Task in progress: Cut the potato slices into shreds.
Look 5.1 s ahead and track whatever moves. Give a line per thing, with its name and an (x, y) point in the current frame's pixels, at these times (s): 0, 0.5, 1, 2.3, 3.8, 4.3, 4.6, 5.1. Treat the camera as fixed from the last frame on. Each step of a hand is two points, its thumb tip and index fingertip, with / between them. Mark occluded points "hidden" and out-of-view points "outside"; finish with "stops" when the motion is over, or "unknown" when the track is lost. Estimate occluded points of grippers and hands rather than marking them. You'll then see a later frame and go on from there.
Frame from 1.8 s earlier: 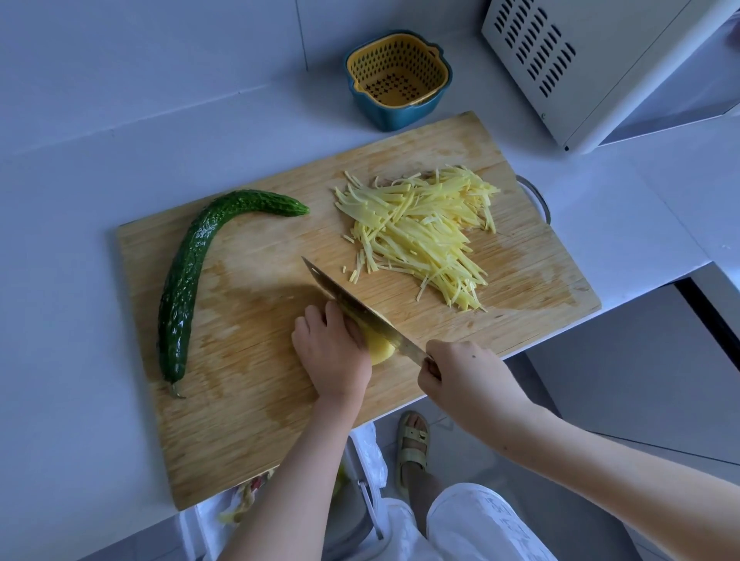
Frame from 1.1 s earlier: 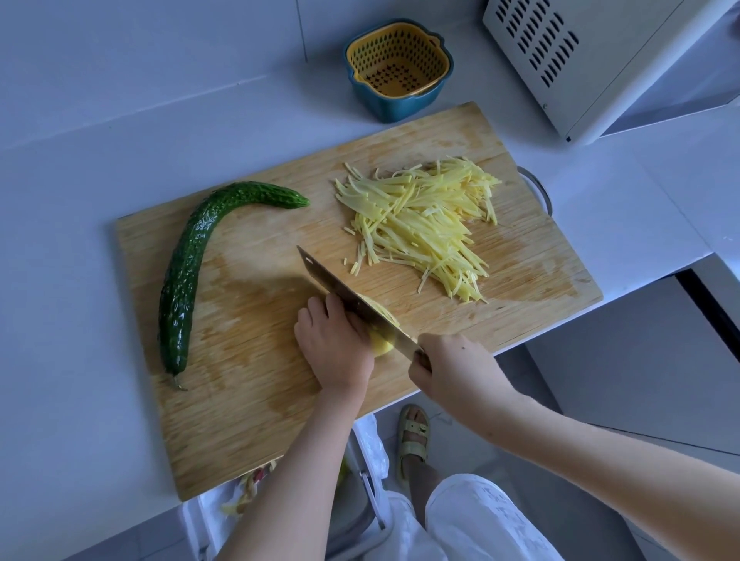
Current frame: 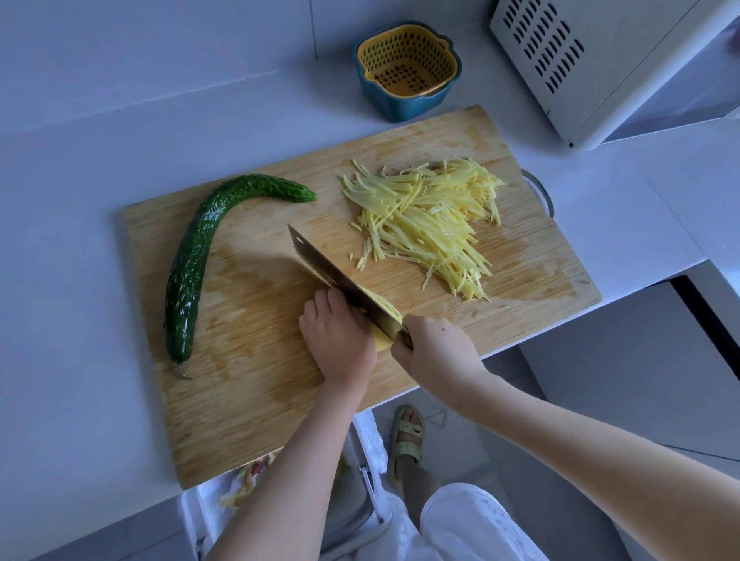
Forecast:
steel cleaver with wooden handle: (351, 290) (368, 304) (366, 308) (364, 310) (348, 302) (347, 300) (342, 296) (355, 305)
stack of potato slices: (377, 323) (376, 323) (377, 324) (378, 329) (372, 336) stops
right hand: (402, 334)/(417, 347) (427, 349)/(447, 367) (420, 352)/(436, 371) (420, 358)/(439, 377) (403, 343)/(418, 357) (403, 344)/(420, 358) (394, 341)/(410, 356) (409, 354)/(427, 370)

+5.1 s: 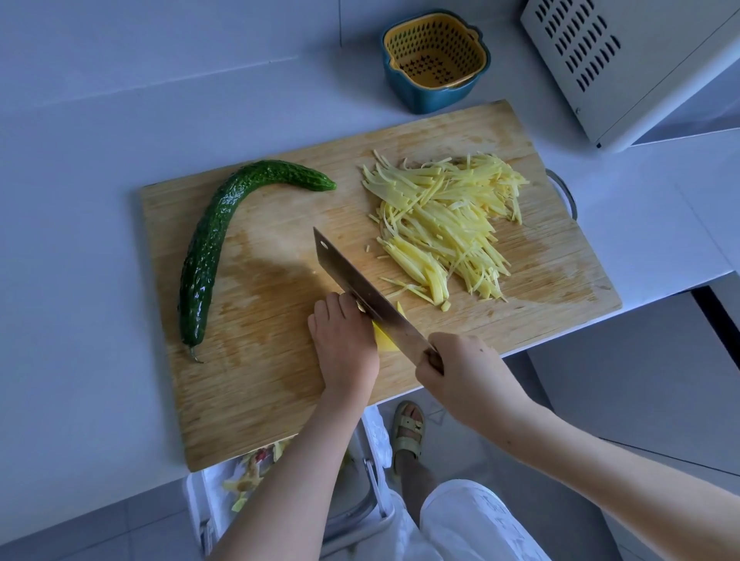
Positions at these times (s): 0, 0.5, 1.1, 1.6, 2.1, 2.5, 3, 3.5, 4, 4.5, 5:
steel cleaver with wooden handle: (372, 298) (371, 289) (358, 299) (363, 303) (358, 300) (353, 294) (348, 286) (343, 296) (342, 326) (427, 225) (378, 293)
stack of potato slices: (384, 331) (369, 327) (381, 330) (380, 331) (378, 327) (383, 320) (364, 323) (382, 319) (382, 322) hidden hidden
pile of potato shreds: (446, 222) (446, 222) (446, 222) (446, 222) (446, 222) (446, 222) (446, 222) (446, 222) (446, 222) (466, 194) (471, 212)
left hand: (351, 315)/(352, 312) (335, 308)/(342, 317) (345, 316)/(343, 316) (342, 318)/(344, 318) (340, 318)/(344, 319) (340, 319)/(346, 324) (333, 326)/(342, 327) (332, 330)/(341, 329) (290, 323)/(293, 324) (326, 284)/(328, 283) (265, 294)/(268, 277)
right hand: (424, 351)/(443, 369) (415, 342)/(440, 362) (409, 346)/(427, 363) (412, 352)/(430, 372) (404, 347)/(424, 366) (395, 345)/(415, 364) (392, 342)/(412, 361) (388, 350)/(408, 367) (392, 367)/(414, 384) (476, 256)/(499, 268) (427, 313)/(442, 328)

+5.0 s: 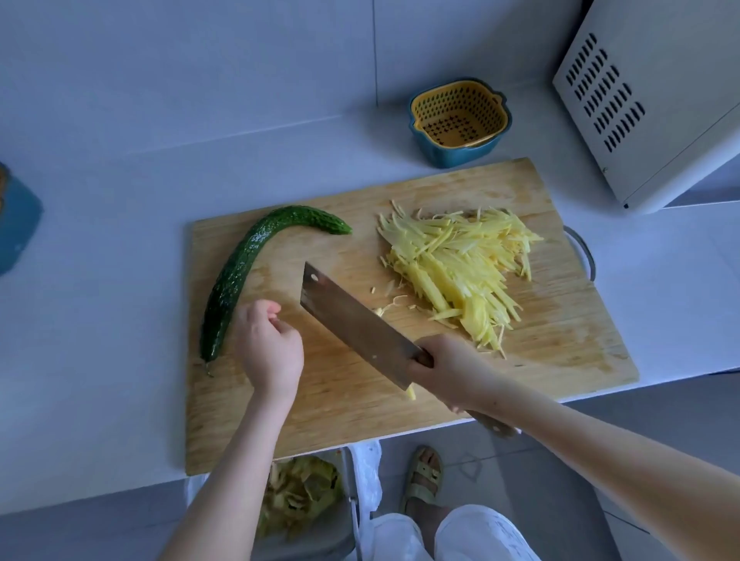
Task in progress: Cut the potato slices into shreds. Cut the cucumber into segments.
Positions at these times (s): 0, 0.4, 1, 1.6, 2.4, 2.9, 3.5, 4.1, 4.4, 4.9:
steel cleaver with wooden handle: (367, 334) (420, 290) (450, 266) (467, 285) (465, 295) (407, 312) (412, 289) (289, 273) (276, 269) (260, 293)
pile of potato shreds: (461, 267) (471, 253) (474, 256) (481, 244) (482, 250) (463, 261) stops
long curved cucumber: (237, 265) (237, 265) (237, 265) (237, 265) (237, 265) (249, 252) (238, 263) (240, 323) (242, 325) (215, 324)
left hand: (271, 323)/(276, 308) (295, 336)/(299, 316) (295, 227)/(291, 222) (498, 247)/(477, 200) (451, 211)/(434, 191) (261, 268)/(234, 250) (250, 276)/(231, 261) (266, 343)/(240, 314) (269, 342)/(244, 313) (235, 336)/(223, 321)
right hand: (412, 359)/(423, 377) (466, 321)/(473, 337) (520, 299)/(532, 281) (544, 304)/(540, 282) (555, 335)/(557, 314) (454, 353)/(462, 365) (441, 338)/(446, 352) (313, 318)/(325, 339) (310, 312)/(315, 322) (306, 336)/(317, 348)

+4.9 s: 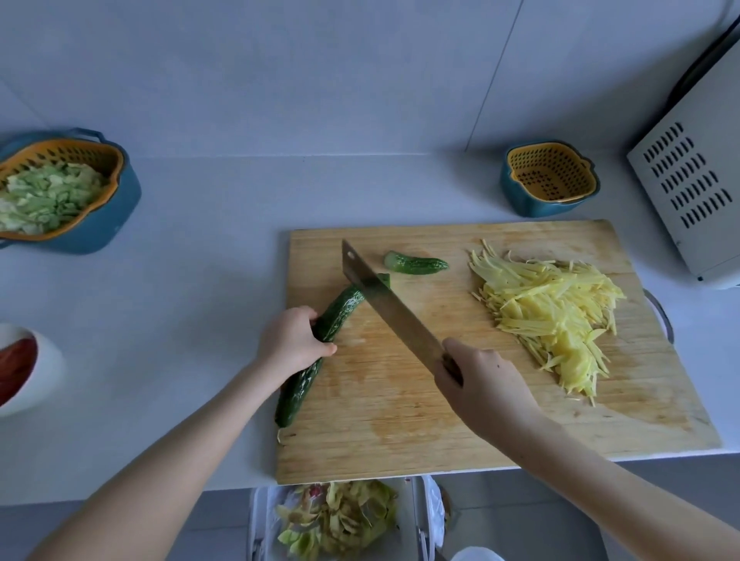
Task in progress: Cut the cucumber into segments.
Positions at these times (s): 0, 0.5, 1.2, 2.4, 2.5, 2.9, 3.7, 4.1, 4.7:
steel cleaver with wooden handle: (395, 311) (377, 319) (349, 357) (356, 398) (360, 391) (396, 353) (475, 366) (462, 382) (445, 381)
long curved cucumber: (324, 333) (321, 333) (318, 340) (336, 300) stops
cucumber end stub: hidden hidden hidden (307, 436) (313, 487) (339, 523) stops
short cucumber segment: hidden hidden hidden hidden (301, 382) (303, 380) (406, 374) stops
left hand: (336, 347)/(322, 330) (337, 349)/(309, 321) (312, 391)/(296, 374) (313, 472)/(301, 458) (313, 531)/(310, 503) (300, 383)/(285, 377) (412, 362)/(404, 380) (405, 372)/(395, 380) (404, 372)/(393, 377)
right hand: (438, 359)/(450, 373) (422, 360)/(431, 371) (408, 380)/(413, 389) (421, 420)/(440, 432) (427, 416)/(446, 428) (453, 394)/(474, 409) (529, 414)/(550, 436) (517, 428)/(530, 448) (505, 428)/(517, 443)

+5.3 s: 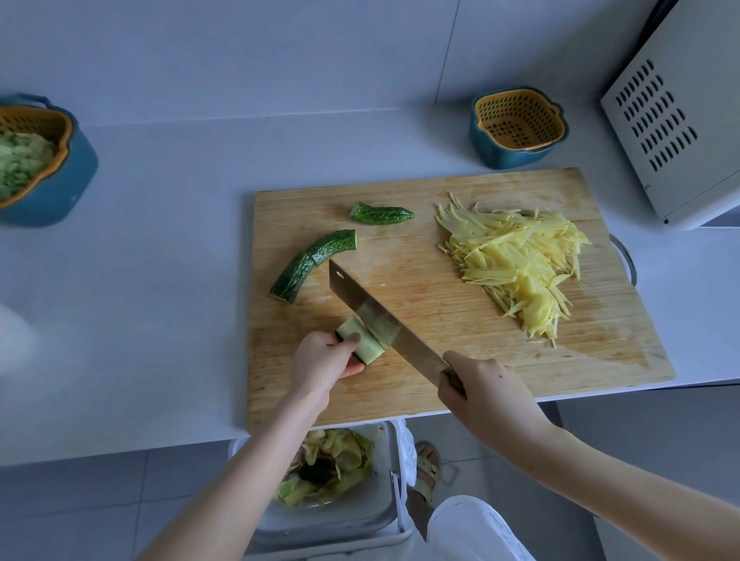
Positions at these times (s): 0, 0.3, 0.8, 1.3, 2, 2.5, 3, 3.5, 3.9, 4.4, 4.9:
steel cleaver with wooden handle: (391, 327) (387, 344) (380, 350) (416, 316) (410, 313) (401, 315) (457, 288) (441, 309) (406, 305) (402, 289) (430, 300)
short cucumber segment: (361, 339) (359, 340) (358, 342) (362, 343) (371, 335) (372, 334) (371, 327) (354, 356) (312, 361) (298, 356) (298, 356)
short cucumber segment: (291, 279) (291, 279) (291, 279) (291, 279) (291, 279) (291, 279) (291, 279) (291, 279) (291, 279) (302, 291) (385, 318)
left hand: (357, 336)/(356, 342) (355, 343)/(360, 348) (357, 344)/(358, 341) (352, 305)/(336, 299) (376, 303)/(365, 298) (371, 304)/(367, 299) (368, 295)/(396, 273) (342, 367)/(379, 328) (326, 372)/(317, 310) (315, 283)/(296, 285) (384, 306)/(374, 311)
right hand: (445, 372)/(462, 388) (446, 384)/(462, 405) (434, 384)/(449, 399) (463, 370)/(481, 388) (448, 362)/(463, 380) (443, 364)/(453, 381) (491, 342)/(511, 364) (481, 354)/(498, 371) (453, 343)/(471, 359) (446, 332)/(465, 348) (469, 344)/(483, 364)

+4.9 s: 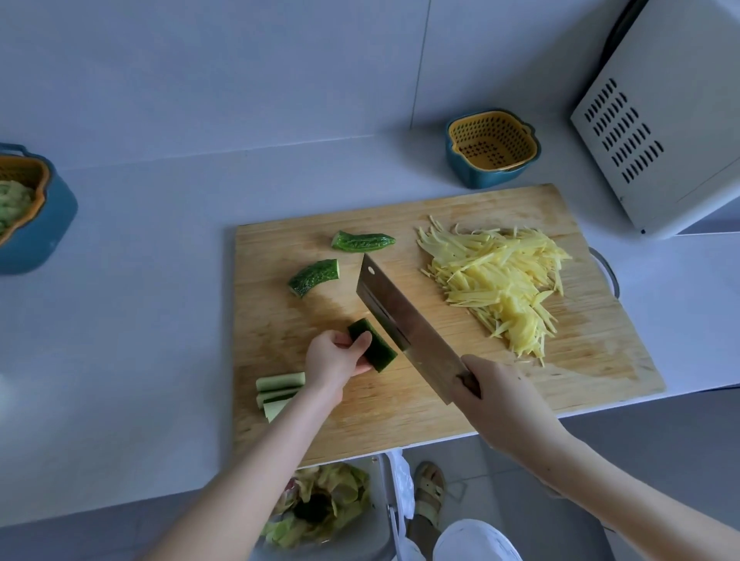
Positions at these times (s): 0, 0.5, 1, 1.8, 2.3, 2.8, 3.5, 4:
steel cleaver with wooden handle: (412, 331) (400, 339) (390, 342) (386, 345) (379, 360) (381, 345) (414, 340) (406, 340)
short cucumber segment: (372, 345) (370, 346) (371, 346) (363, 355) (359, 358) (349, 366) (383, 334) (386, 334)
left hand: (368, 335)/(359, 341) (368, 337)/(359, 347) (366, 340)/(359, 348) (352, 350)/(355, 353) (349, 358)/(348, 350) (331, 354)/(331, 357) (374, 329)/(372, 334) (370, 334)/(375, 332)
right hand: (453, 374)/(468, 394) (442, 383)/(456, 402) (441, 376)/(452, 390) (430, 392)/(449, 411) (427, 401)/(441, 417) (428, 399)/(447, 419) (472, 378)/(483, 392) (465, 376)/(470, 385)

